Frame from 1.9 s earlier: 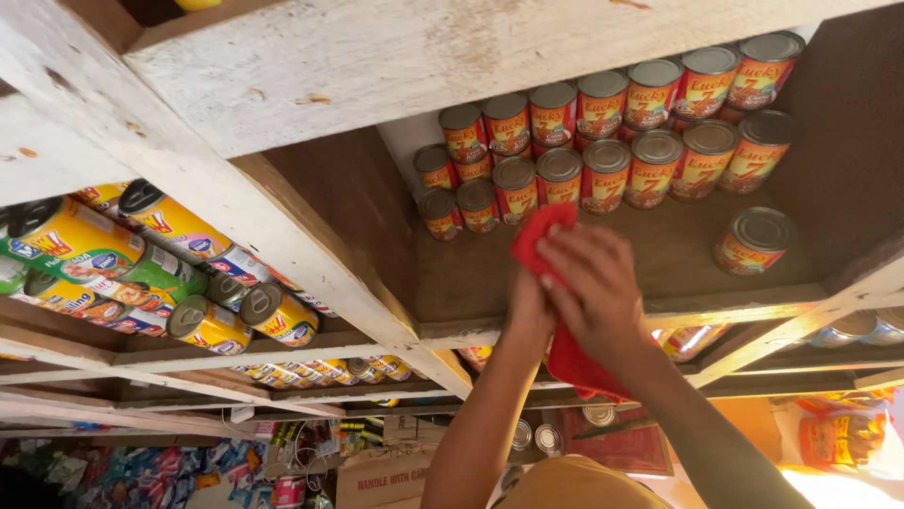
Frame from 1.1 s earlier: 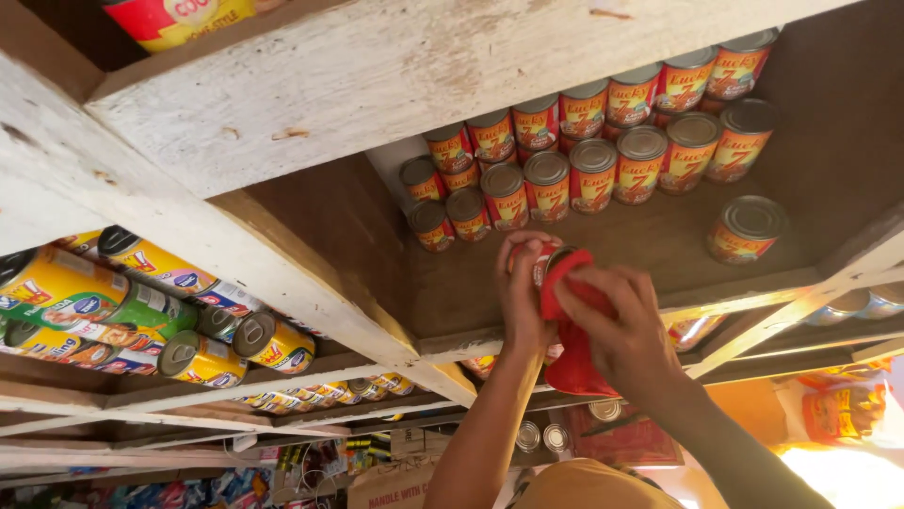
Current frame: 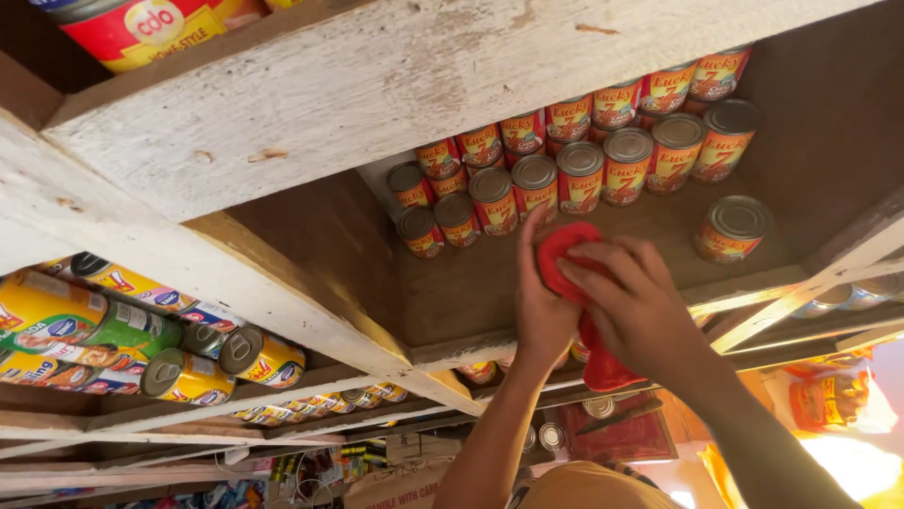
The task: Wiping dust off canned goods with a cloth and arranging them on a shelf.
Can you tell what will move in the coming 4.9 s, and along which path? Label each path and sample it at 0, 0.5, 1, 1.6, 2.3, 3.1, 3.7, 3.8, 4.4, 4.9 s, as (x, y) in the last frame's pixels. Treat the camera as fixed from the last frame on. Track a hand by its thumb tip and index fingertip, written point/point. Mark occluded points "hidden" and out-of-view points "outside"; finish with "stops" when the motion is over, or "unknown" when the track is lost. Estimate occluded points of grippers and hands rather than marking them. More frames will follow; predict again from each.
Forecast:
red cloth: (586, 304) (622, 341) (638, 344) (586, 355) (587, 340) (551, 326) (569, 329) (584, 336) (576, 347) (573, 347)
red and yellow Lucky 7 can: (562, 266) (577, 274) (588, 273) (548, 259) (548, 258) (538, 241) (543, 243) (553, 251) (552, 257) (549, 257)
left hand: (596, 277)/(546, 207) (606, 292)/(553, 215) (602, 301)/(576, 216) (571, 262)/(550, 229) (530, 243)/(547, 221) (525, 248)/(530, 233) (540, 248)/(539, 223) (542, 246)/(543, 215) (521, 227)/(547, 217) (554, 253)/(553, 219)
right hand: (592, 306)/(564, 264) (641, 335)/(601, 304) (663, 313)/(632, 287) (580, 261)/(579, 207) (576, 251)/(562, 208) (541, 291)/(551, 235) (563, 266)/(577, 204) (586, 238)/(574, 195) (588, 256)/(580, 205) (584, 253)/(575, 207)

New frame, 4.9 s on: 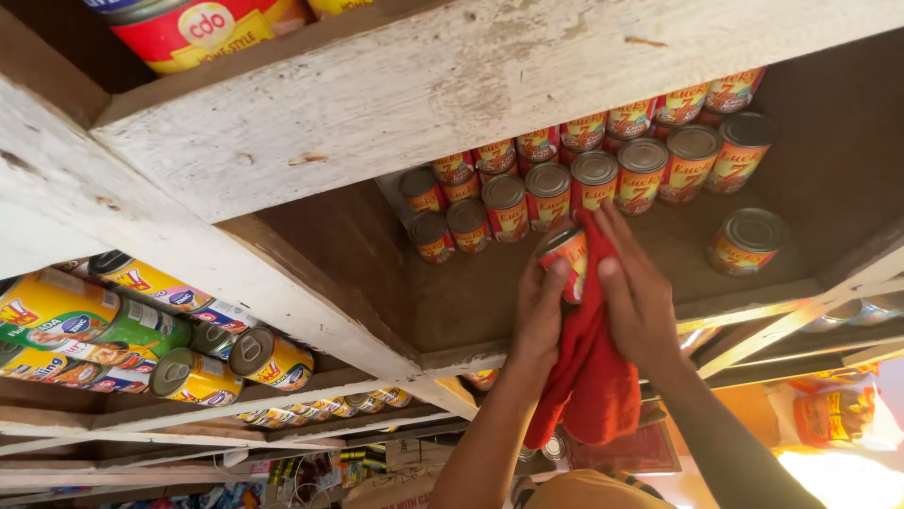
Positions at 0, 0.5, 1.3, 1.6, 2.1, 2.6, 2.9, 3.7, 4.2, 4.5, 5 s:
red cloth: (590, 353) (574, 347) (593, 341) (575, 335) (586, 332) (588, 335) (576, 337) (573, 335) (583, 332) (572, 337) (584, 335)
red and yellow Lucky 7 can: (565, 262) (538, 251) (561, 254) (552, 240) (548, 251) (551, 257) (553, 252) (545, 242) (549, 255) (549, 240) (552, 255)
left hand: (571, 257)/(569, 223) (529, 246)/(552, 236) (571, 249)/(552, 229) (552, 243)/(557, 235) (573, 258)/(551, 223) (560, 245)/(562, 252) (556, 252)/(556, 231) (542, 250)/(541, 212) (561, 276)/(562, 218) (548, 247)/(546, 206) (529, 236)/(546, 218)
right hand: (603, 259)/(594, 211) (575, 274)/(563, 230) (601, 254)/(582, 218) (575, 279)/(570, 234) (585, 274)/(584, 242) (592, 263)/(579, 235) (587, 277)/(568, 246) (558, 290)/(554, 255) (580, 277)/(571, 237) (571, 280)/(565, 247) (591, 275)/(579, 243)

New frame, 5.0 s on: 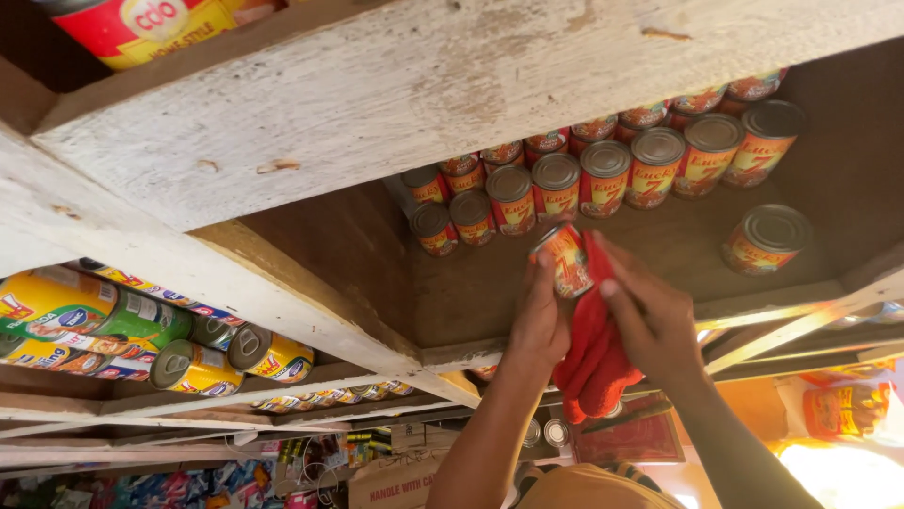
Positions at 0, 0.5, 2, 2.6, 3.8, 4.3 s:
red cloth: (593, 344) (591, 351) (600, 379) (602, 369) (566, 378) (556, 360)
red and yellow Lucky 7 can: (564, 259) (569, 251) (577, 277) (581, 262) (430, 182) (425, 175)
left hand: (541, 239)/(560, 220) (543, 242)/(572, 235) (616, 275)/(593, 234) (625, 283)/(585, 222) (464, 187)/(413, 162) (442, 195)/(406, 159)
right hand: (604, 282)/(593, 249) (616, 277)/(591, 249) (595, 301)/(564, 272) (608, 301)/(602, 245) (491, 274)/(468, 203) (488, 262)/(459, 210)

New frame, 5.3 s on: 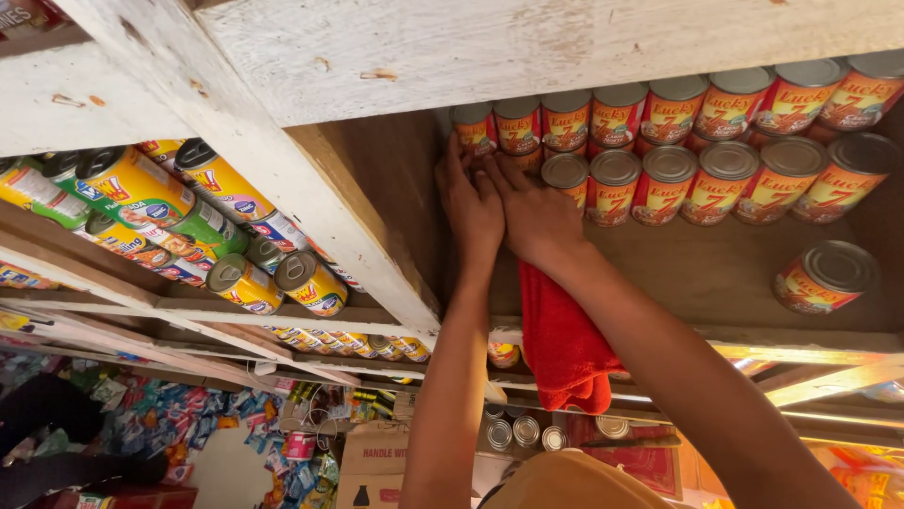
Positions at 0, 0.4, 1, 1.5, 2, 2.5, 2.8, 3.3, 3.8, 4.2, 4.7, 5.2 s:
red cloth: (564, 336) (566, 337) (559, 336) (578, 373) (604, 375) (613, 354) (586, 357) (581, 358) (587, 351) (585, 350) (596, 350) (595, 347)
red and yellow Lucky 7 can: (825, 277) (825, 277) (825, 277) (825, 277) (854, 286) (584, 239) (561, 263) (580, 258) stops
left hand: (481, 176)/(456, 133) (484, 176)/(463, 139) (490, 176)/(459, 137) (655, 207)/(678, 161) (836, 308)/(883, 245) (624, 264)/(586, 206) (596, 281)/(587, 223) (583, 277)/(587, 232) (590, 276)/(583, 224) (586, 282)/(585, 228) stops
right hand: (506, 211)/(488, 163) (506, 206)/(488, 163) (520, 224)/(504, 182) (575, 330)/(583, 318) (597, 342)/(588, 291) (654, 308)/(651, 268) (589, 288)/(567, 244) (598, 301)/(560, 268) (614, 301)/(572, 274) (614, 301)/(568, 272) (633, 294)/(582, 264) (628, 291)/(586, 259)

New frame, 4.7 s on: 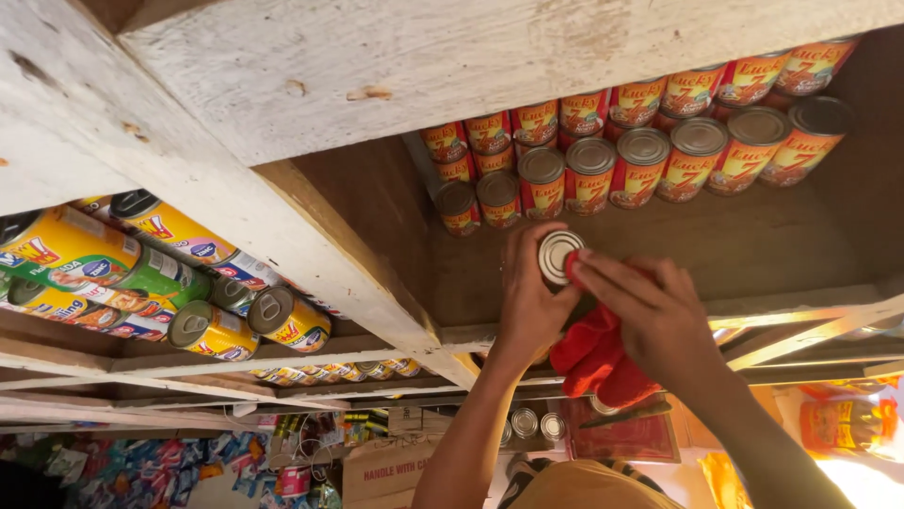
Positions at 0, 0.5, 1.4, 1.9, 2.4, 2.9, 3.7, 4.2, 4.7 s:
red cloth: (599, 351) (597, 347) (611, 342) (627, 348) (559, 325) (587, 339) (572, 343) (574, 337) (571, 354)
red and yellow Lucky 7 can: (561, 260) (561, 263) (571, 263) (564, 256) (527, 245) (538, 255) (532, 261) (533, 257) (534, 253)
left hand: (579, 280)/(567, 224) (578, 283)/(571, 226) (585, 281)/(584, 224) (600, 280)/(565, 222) (532, 247)/(533, 213) (521, 252)/(523, 216) (529, 256)/(528, 222) (562, 268)/(536, 217) (544, 262)/(529, 221)
right hand: (625, 287)/(571, 265) (619, 285)/(573, 259) (629, 295)/(593, 262) (644, 289)/(605, 263) (561, 271)/(559, 207) (600, 263)/(570, 224) (572, 273)/(561, 224) (574, 276)/(561, 219) (565, 279)/(561, 226)

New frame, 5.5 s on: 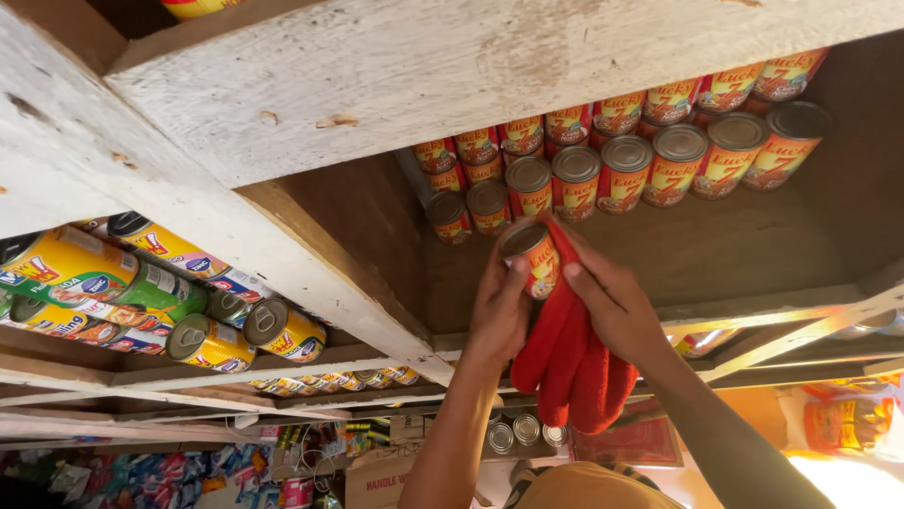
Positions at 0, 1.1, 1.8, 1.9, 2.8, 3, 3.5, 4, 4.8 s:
red cloth: (572, 346) (548, 358) (567, 350) (561, 354) (564, 351) (577, 341) (567, 343) (549, 337) (543, 331)
red and yellow Lucky 7 can: (533, 257) (520, 249) (524, 249) (521, 248) (531, 266) (538, 262) (531, 261) (506, 240) (500, 241)
left hand: (525, 256)/(525, 218) (518, 252)/(521, 229) (532, 263)/(520, 224) (539, 268)/(525, 228) (571, 302)/(535, 216) (562, 293)/(534, 227) (555, 288)/(547, 252) (487, 244)/(510, 235) (487, 241)/(507, 232)
right hand: (572, 268)/(551, 225) (546, 299)/(531, 256) (565, 276)/(548, 231) (553, 288)/(535, 241) (563, 289)/(552, 241) (582, 268)/(560, 235) (566, 267)/(548, 222) (550, 289)/(522, 253) (548, 302)/(506, 271)

